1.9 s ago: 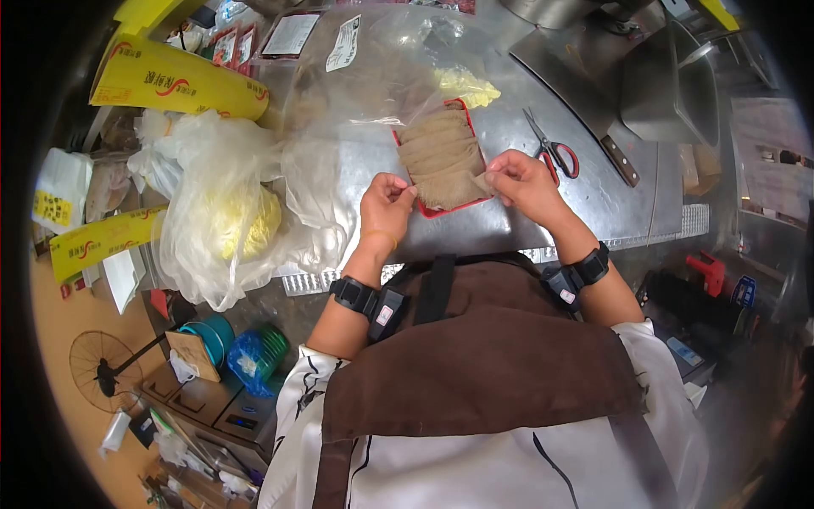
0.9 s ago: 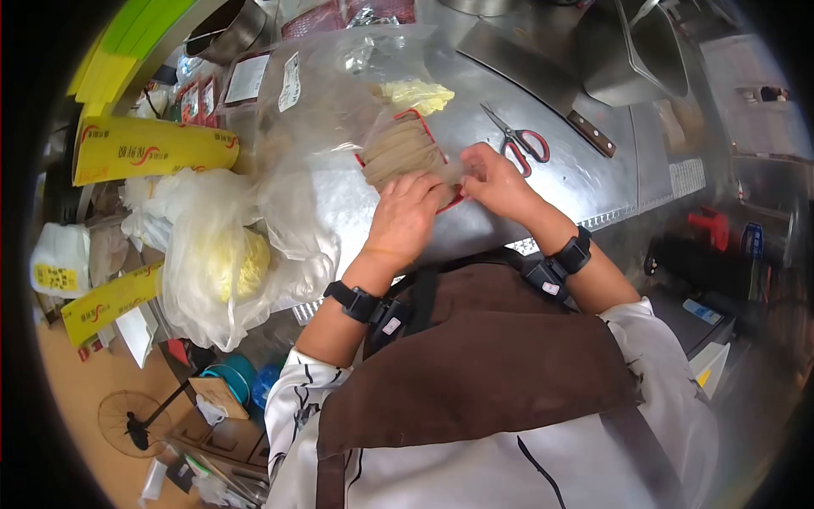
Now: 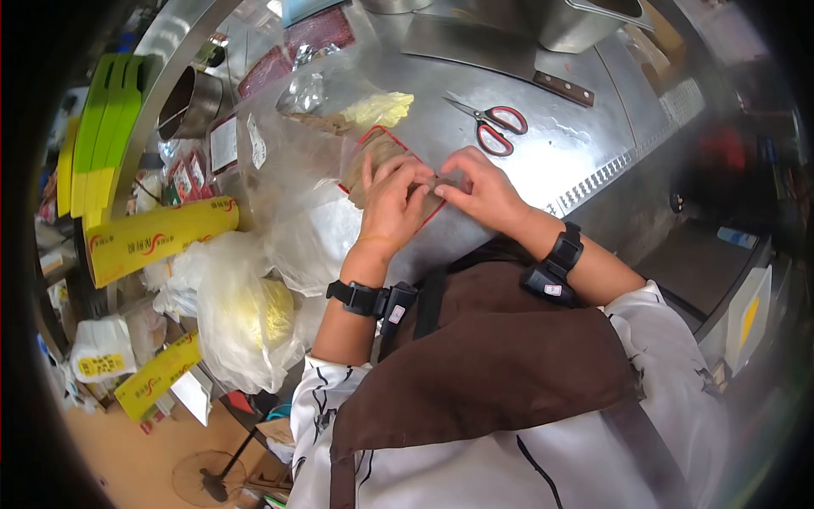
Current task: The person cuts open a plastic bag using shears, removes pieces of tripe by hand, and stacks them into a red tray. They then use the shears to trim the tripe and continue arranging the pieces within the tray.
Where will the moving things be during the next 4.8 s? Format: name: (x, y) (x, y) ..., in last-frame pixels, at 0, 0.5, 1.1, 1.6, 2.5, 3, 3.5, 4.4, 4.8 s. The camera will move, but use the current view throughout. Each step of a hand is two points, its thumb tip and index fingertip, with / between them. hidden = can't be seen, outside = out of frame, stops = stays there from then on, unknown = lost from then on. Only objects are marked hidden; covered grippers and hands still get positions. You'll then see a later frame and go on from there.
pale tripe slice: hidden hidden hidden hidden hidden hidden (352, 112) (447, 147) (460, 164)
brown tripe slice: (431, 195) (428, 201) (435, 196) (433, 198) (400, 204) stops
left hand: (424, 188)/(428, 176) (421, 187)/(427, 172) (428, 182)/(430, 175) (431, 185)/(430, 172) (324, 270)/(317, 263) (323, 287)/(318, 281) (336, 240)/(335, 234) (415, 154)/(408, 130) (440, 177)/(433, 152)
right hand: (440, 192)/(445, 172) (438, 190)/(442, 187) (451, 195)/(443, 181) (447, 203)/(450, 198) (299, 160)/(283, 160) (297, 186)/(288, 184) (322, 117)/(329, 115) (466, 149)/(444, 133) (494, 174)/(475, 150)

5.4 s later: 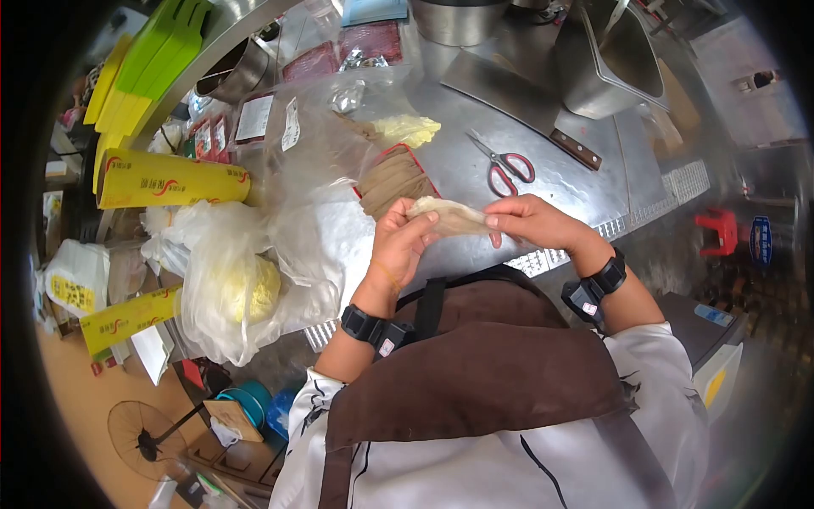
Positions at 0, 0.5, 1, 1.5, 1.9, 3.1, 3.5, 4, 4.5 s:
pale tripe slice: (453, 218) (445, 222) (431, 249) (419, 229) (418, 228) (418, 231) stops
left hand: (433, 213)/(430, 198) (419, 222)/(422, 214) (407, 255)/(400, 243) (396, 246)/(386, 233) (388, 244)/(383, 235) (393, 248)/(388, 242) (388, 244)/(387, 240) (390, 246)/(383, 245) (389, 249)/(386, 247)
right hand: (488, 233)/(474, 223) (471, 205)/(466, 212) (453, 242)/(449, 231) (445, 218)/(441, 206) (441, 213)/(437, 204) (446, 207)/(442, 202) (440, 214)/(439, 207) stops

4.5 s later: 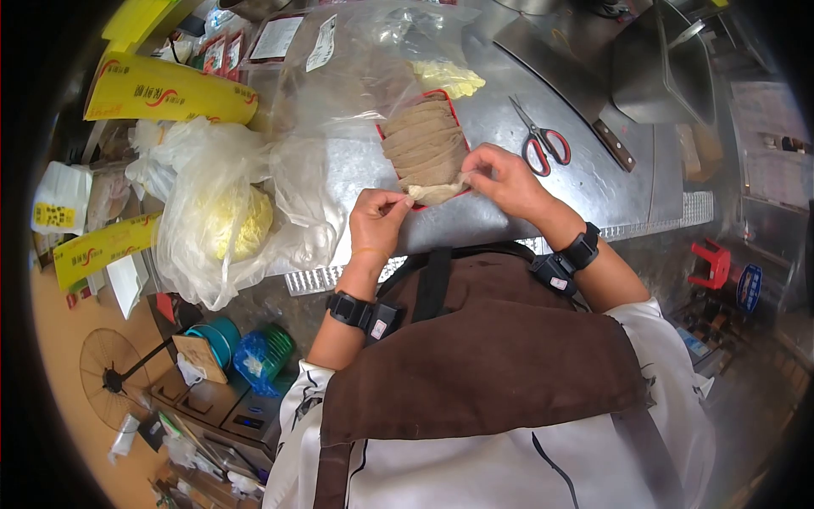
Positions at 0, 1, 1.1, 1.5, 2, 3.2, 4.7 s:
pale tripe slice: (438, 192) (435, 193) (435, 194) (436, 192) (438, 191) (447, 189) (476, 170)
left hand: (404, 201)/(400, 199) (409, 200)/(410, 189) (408, 199)/(408, 188) (405, 195)/(401, 191) (410, 201)/(409, 198) (422, 199)/(418, 190) (440, 195)/(471, 177)
right hand: (469, 179)/(469, 172) (459, 179)/(456, 172) (459, 178)/(457, 170) (457, 173)/(457, 168) (458, 175)/(457, 168) (460, 174)/(453, 162) (494, 160)/(497, 151)

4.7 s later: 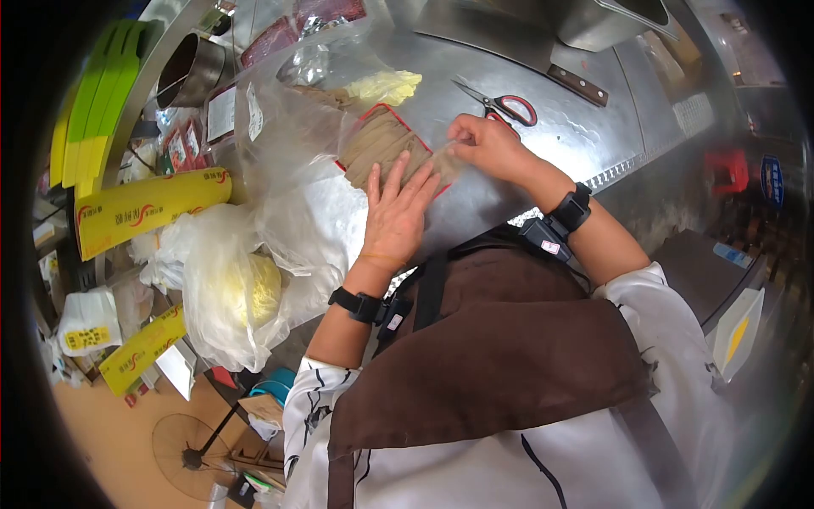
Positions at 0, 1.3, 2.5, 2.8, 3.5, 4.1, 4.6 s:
pale tripe slice: (439, 168) (425, 179) (421, 180) (419, 179) (417, 176) (434, 172) (441, 170)
left hand: (413, 205)/(435, 177) (410, 202)/(406, 193) (395, 215)/(410, 206) (407, 217)/(413, 209) (405, 214)/(409, 208) (410, 206)/(414, 187) (429, 192)/(434, 173)
right hand: (454, 150)/(454, 140) (448, 178)/(447, 170) (445, 198)/(442, 196) (446, 210)/(436, 208) (437, 212)/(434, 209) (500, 133)/(499, 115) (506, 125)/(508, 113)

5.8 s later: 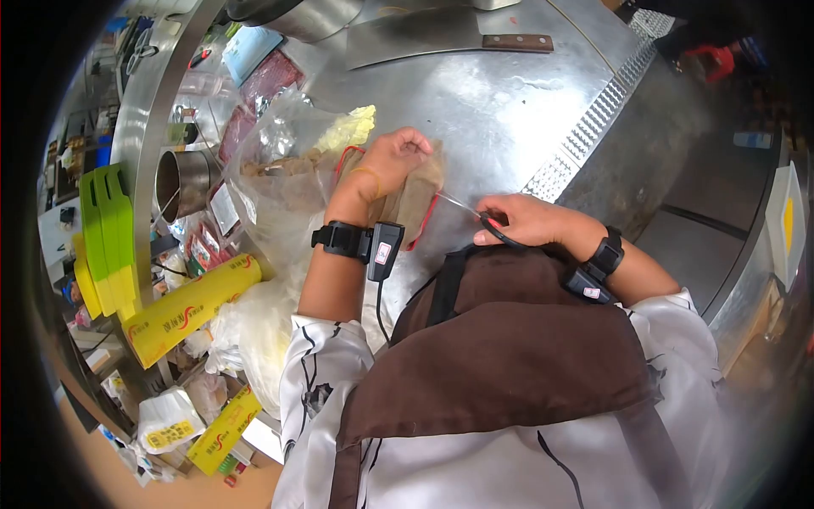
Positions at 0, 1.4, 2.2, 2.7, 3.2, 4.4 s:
red and black kitchen shears: (478, 215) (456, 196) (463, 200) (446, 193) (466, 187) (475, 140)
pale tripe slice: (420, 197) (415, 196) (416, 199) (414, 201) (411, 206) (408, 213)
left hand: (423, 159)/(427, 154) (418, 158)/(421, 153) (418, 158)/(424, 152) (419, 158)/(426, 153) (402, 142)/(409, 134) (376, 256)/(384, 245)
right hand: (476, 242)/(484, 224) (452, 219)/(463, 199) (459, 223)/(469, 203) (437, 214)/(451, 201) (456, 204)/(469, 187) (441, 194)/(437, 192)

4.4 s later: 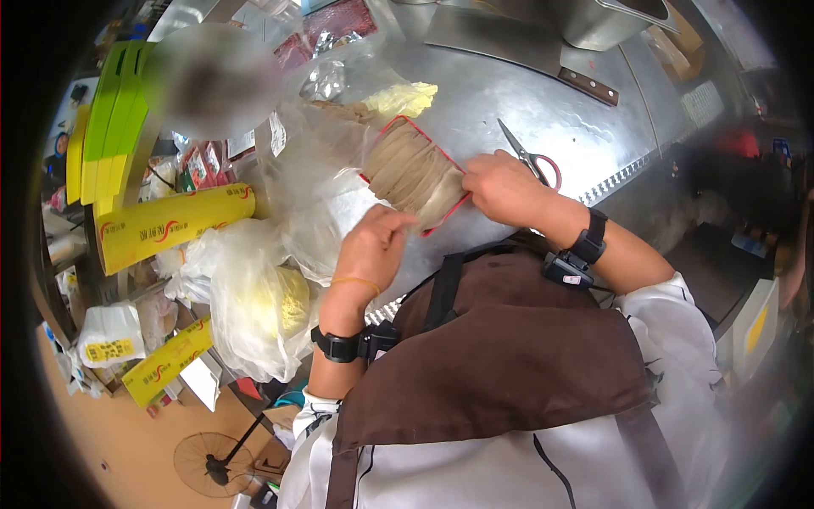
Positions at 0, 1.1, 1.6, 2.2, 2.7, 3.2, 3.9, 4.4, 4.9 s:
left hand: (398, 232)/(410, 224) (406, 219)/(399, 216) (407, 224)/(403, 225) (380, 211)/(371, 196) (377, 192)/(372, 189) (376, 192)/(369, 186) (377, 192)/(373, 186) (376, 198)/(366, 195) (381, 199)/(374, 192)
right hand: (477, 194)/(474, 191) (462, 170)/(462, 157) (463, 179)/(468, 166) (421, 174)/(417, 168) (442, 172)/(439, 168) (467, 162)/(461, 159) (433, 146)/(432, 148) (448, 135)/(445, 132) (431, 142)/(430, 143)

